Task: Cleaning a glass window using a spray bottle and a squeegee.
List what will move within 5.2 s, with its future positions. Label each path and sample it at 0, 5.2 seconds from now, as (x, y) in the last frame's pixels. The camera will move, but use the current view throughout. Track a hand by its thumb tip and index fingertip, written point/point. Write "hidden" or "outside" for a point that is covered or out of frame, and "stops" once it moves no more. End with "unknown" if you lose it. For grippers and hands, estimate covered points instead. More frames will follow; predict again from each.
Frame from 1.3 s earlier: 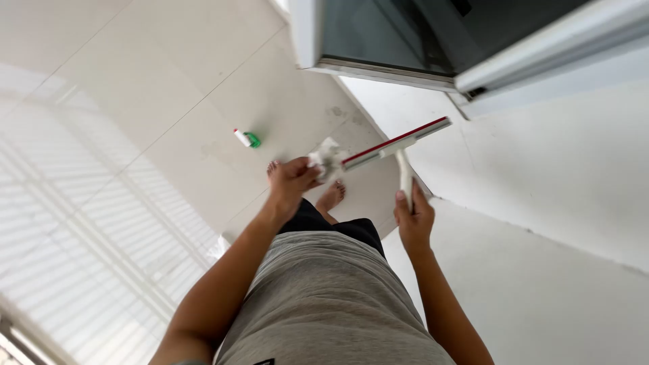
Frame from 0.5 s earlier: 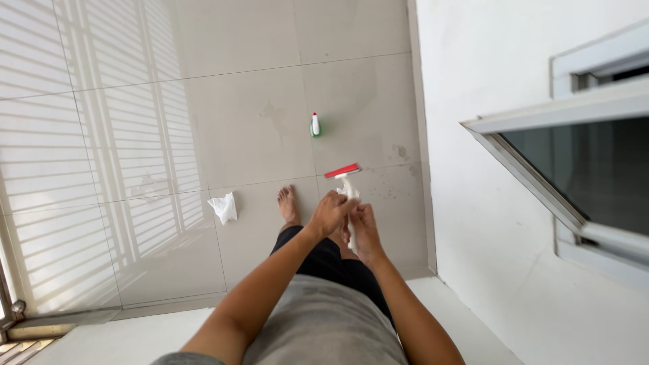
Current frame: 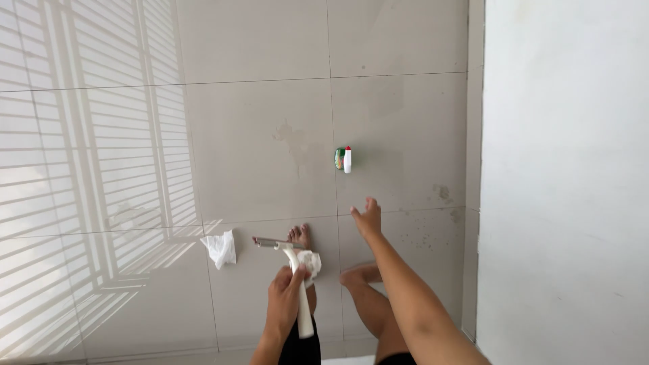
white squeegee with red blade: (287, 249) (504, 330)
crumpled soiled white tissue: (309, 264) outside
left hand: (302, 267)/(308, 278) outside

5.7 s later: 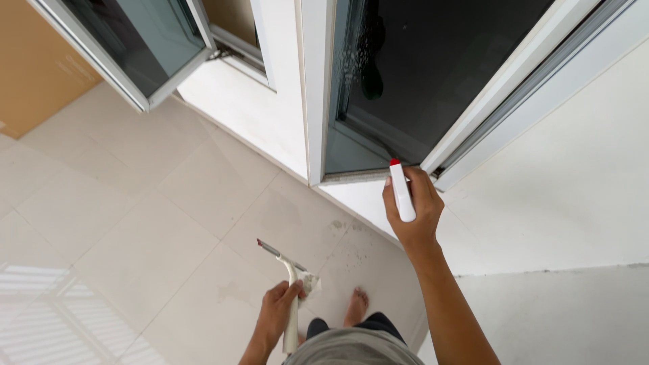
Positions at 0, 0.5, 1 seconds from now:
white squeegee with red blade: (285, 262) (278, 268) (265, 278)
crumpled soiled white tissue: (308, 283) (302, 288) (289, 296)
green spray bottle with white and red nozzle: (403, 193) (367, 225) (369, 230)
left hand: (297, 281)/(301, 300) (290, 286)/(296, 306) (277, 293)/(284, 312)
right hand: (389, 179)/(396, 171) (356, 214)/(362, 210) (359, 213)/(366, 209)

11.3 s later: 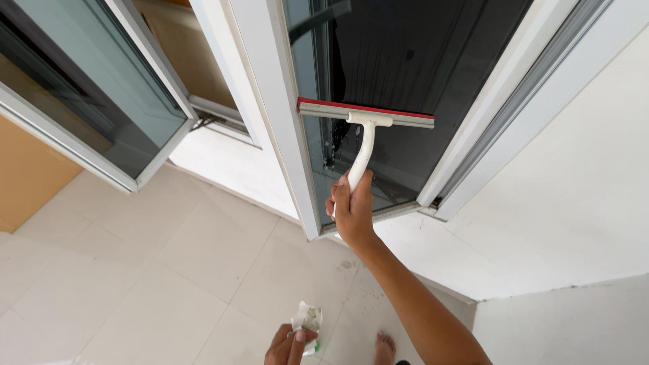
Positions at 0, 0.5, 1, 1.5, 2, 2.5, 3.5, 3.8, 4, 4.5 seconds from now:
white squeegee with red blade: (369, 122) (363, 165) (359, 196) (356, 210) (357, 220) (357, 226) (359, 266) (369, 275) (366, 280) (340, 304)
crumpled soiled white tissue: (307, 319) (312, 319) (317, 327) (319, 332) (319, 332) (319, 330) (311, 313) (310, 294) (306, 290) (303, 295)
left hand: (301, 333)/(308, 337) (304, 329)/(317, 337) (309, 336)/(324, 346) (312, 341)/(328, 351) (313, 341)/(329, 352) (313, 338)/(329, 349) (312, 324)/(315, 315) (315, 304)/(308, 298) (312, 302)/(308, 300) (311, 308)/(309, 302)
right hand: (339, 179)/(342, 178) (340, 209)/(343, 207) (341, 233)/(344, 230) (341, 245)/(345, 242) (345, 252)/(350, 249) (351, 257)/(357, 253) (374, 300)/(374, 302) (393, 310)/(380, 315) (392, 313)/(376, 320) (363, 331)/(352, 336)

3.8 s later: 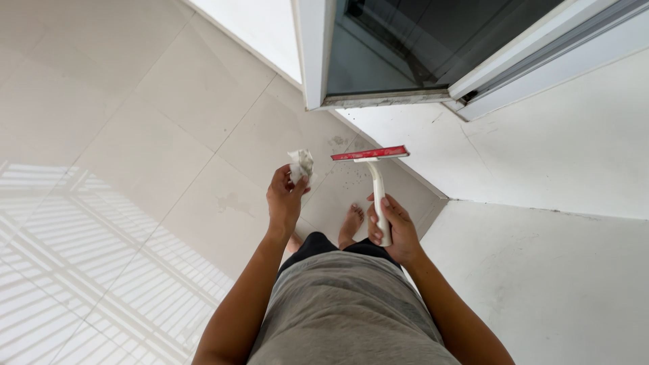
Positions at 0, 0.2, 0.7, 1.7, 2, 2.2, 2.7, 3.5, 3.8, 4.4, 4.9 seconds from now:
white squeegee with red blade: (370, 160) (367, 165) (331, 183) (311, 183) (340, 166) (337, 165) (323, 175) (307, 196) (311, 202) (320, 194) (319, 186)
crumpled soiled white tissue: (300, 165) (296, 160) (292, 163) (291, 173) (287, 184) (278, 180) (300, 187) (314, 177) (305, 158) (287, 153) (331, 178)
left hand: (304, 176)/(297, 169) (301, 174)/(297, 170) (298, 178)/(298, 172) (291, 194)/(295, 185) (281, 199)/(286, 192) (278, 200)/(278, 192) (294, 205)/(296, 199) (299, 183)/(300, 175) (288, 164)/(292, 157) (272, 162)/(279, 156) (304, 183)/(308, 175)
right hand: (386, 201)/(370, 201) (384, 203)/(365, 206) (349, 213)/(337, 214) (338, 211)/(335, 200) (363, 197)/(367, 186) (362, 196)/(368, 185) (357, 203)/(357, 188) (349, 216)/(340, 201) (356, 214)/(345, 202) (376, 199)/(356, 191) (364, 207)/(355, 191)

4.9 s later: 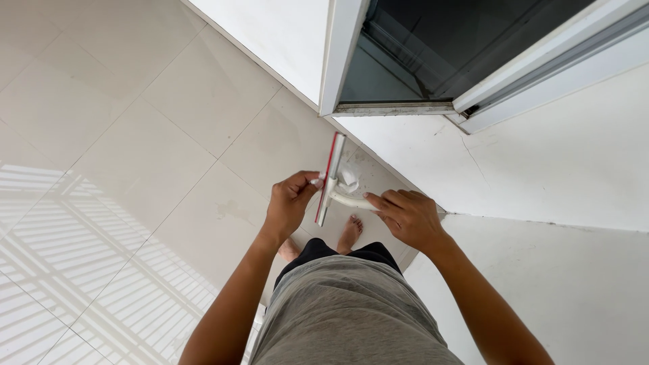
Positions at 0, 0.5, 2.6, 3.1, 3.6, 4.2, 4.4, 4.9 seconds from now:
white squeegee with red blade: (333, 189) (387, 160) hidden hidden hidden (267, 168) (226, 165) (208, 170)
crumpled soiled white tissue: (345, 181) (330, 173) (365, 147) (349, 154) (323, 169) (295, 188) (277, 188) (254, 189)
left hand: (318, 185)/(323, 178) (322, 188)/(324, 179) (346, 156)/(356, 147) (327, 153)/(332, 148) (307, 171)/(315, 163) (267, 208)/(276, 198) (252, 184)/(257, 190) (224, 182)/(234, 197)
right hand: (375, 209)/(368, 194) (401, 203)/(409, 187) unknown

